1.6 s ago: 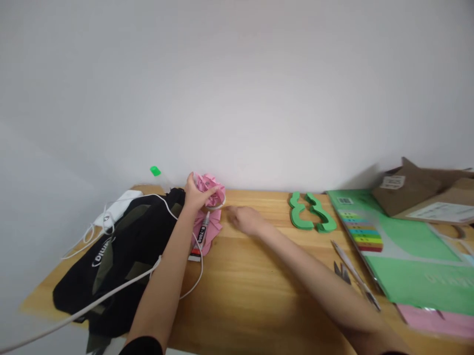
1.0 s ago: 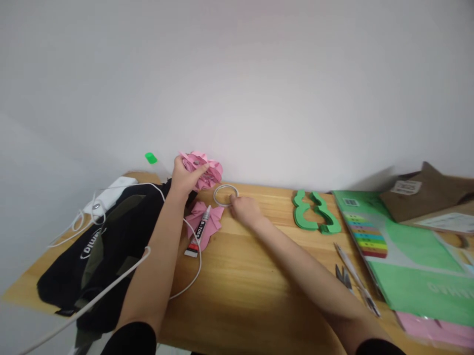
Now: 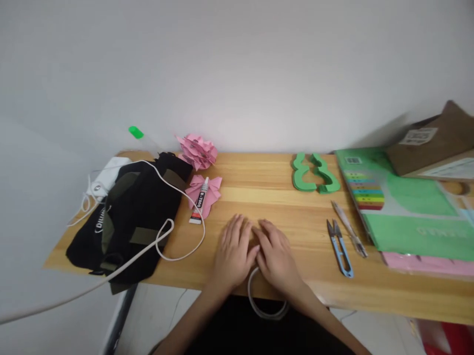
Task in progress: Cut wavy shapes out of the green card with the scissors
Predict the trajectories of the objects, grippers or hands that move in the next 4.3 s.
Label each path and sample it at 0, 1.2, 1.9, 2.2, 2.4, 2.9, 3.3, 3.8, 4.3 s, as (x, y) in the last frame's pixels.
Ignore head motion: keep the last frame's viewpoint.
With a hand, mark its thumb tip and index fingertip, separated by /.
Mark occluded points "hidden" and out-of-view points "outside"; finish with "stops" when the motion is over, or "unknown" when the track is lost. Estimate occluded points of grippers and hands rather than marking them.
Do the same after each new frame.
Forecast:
thin white tape roll: (268, 293) (278, 237) stops
left hand: (252, 240)/(250, 218) (203, 163)/(185, 128) (205, 146)/(187, 129) (196, 145)/(182, 133) (194, 151)/(183, 139) (194, 155)/(187, 147) (266, 232)/(267, 223) (273, 229)/(274, 221) (269, 227)/(269, 220)
right hand: (260, 245)/(255, 228) (286, 221)/(281, 214) (289, 222)/(285, 217) (289, 222)/(284, 219) (290, 222)/(285, 219) (401, 230)/(398, 224) outside outside outside

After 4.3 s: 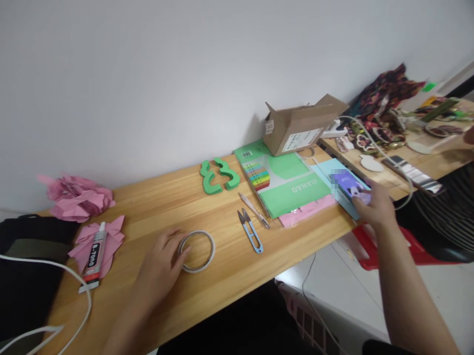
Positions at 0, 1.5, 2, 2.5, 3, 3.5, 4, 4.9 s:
left hand: (184, 245)/(188, 237) (191, 254)/(193, 247) (188, 250)/(190, 242) (186, 248)/(185, 237) stops

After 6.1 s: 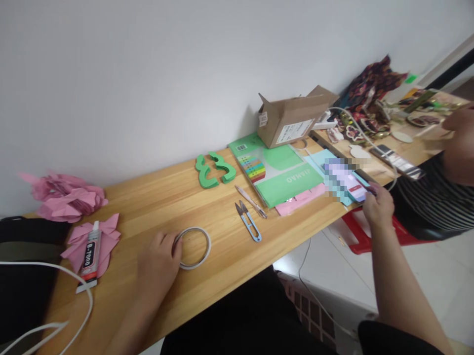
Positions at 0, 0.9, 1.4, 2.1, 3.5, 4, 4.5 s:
thin white tape roll: (192, 248) (198, 213) stops
left hand: (178, 237)/(180, 235) (187, 204)/(185, 203) stops
right hand: (365, 193)/(362, 184) (361, 190)/(352, 182) (360, 190)/(354, 183) (348, 188)/(351, 179) (344, 189)/(358, 174) (343, 189)/(363, 174) (343, 190)/(363, 173)

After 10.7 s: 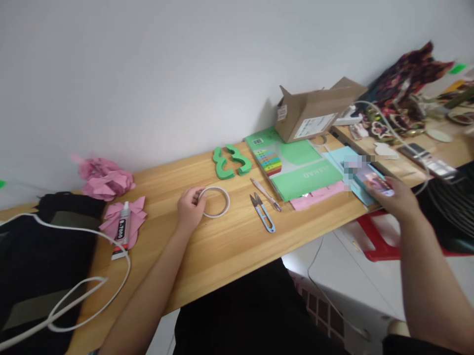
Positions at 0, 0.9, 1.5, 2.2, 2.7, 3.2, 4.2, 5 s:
left hand: (204, 194)/(205, 190) (206, 195)/(205, 191) (212, 184)/(211, 189) (198, 193)/(200, 189) (194, 192)/(199, 189) (195, 193)/(201, 190) (228, 212)/(217, 184) (226, 209)/(218, 186)

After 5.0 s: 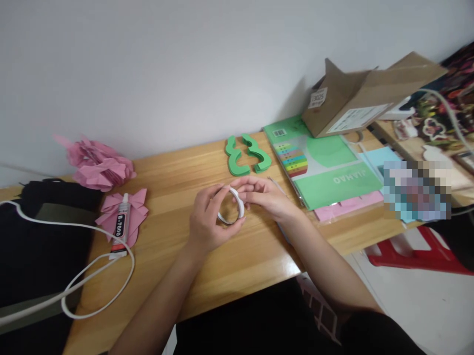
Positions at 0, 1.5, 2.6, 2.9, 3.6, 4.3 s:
thin white tape roll: (230, 205) (219, 201) (221, 204) stops
left hand: (240, 214)/(235, 188) (219, 204)/(214, 201) (220, 206)/(217, 203) stops
right hand: (237, 197)/(232, 188) (231, 204)/(232, 209) (236, 208)/(241, 218) (237, 210)/(241, 219) (240, 210)/(241, 219) (243, 212)/(239, 219)

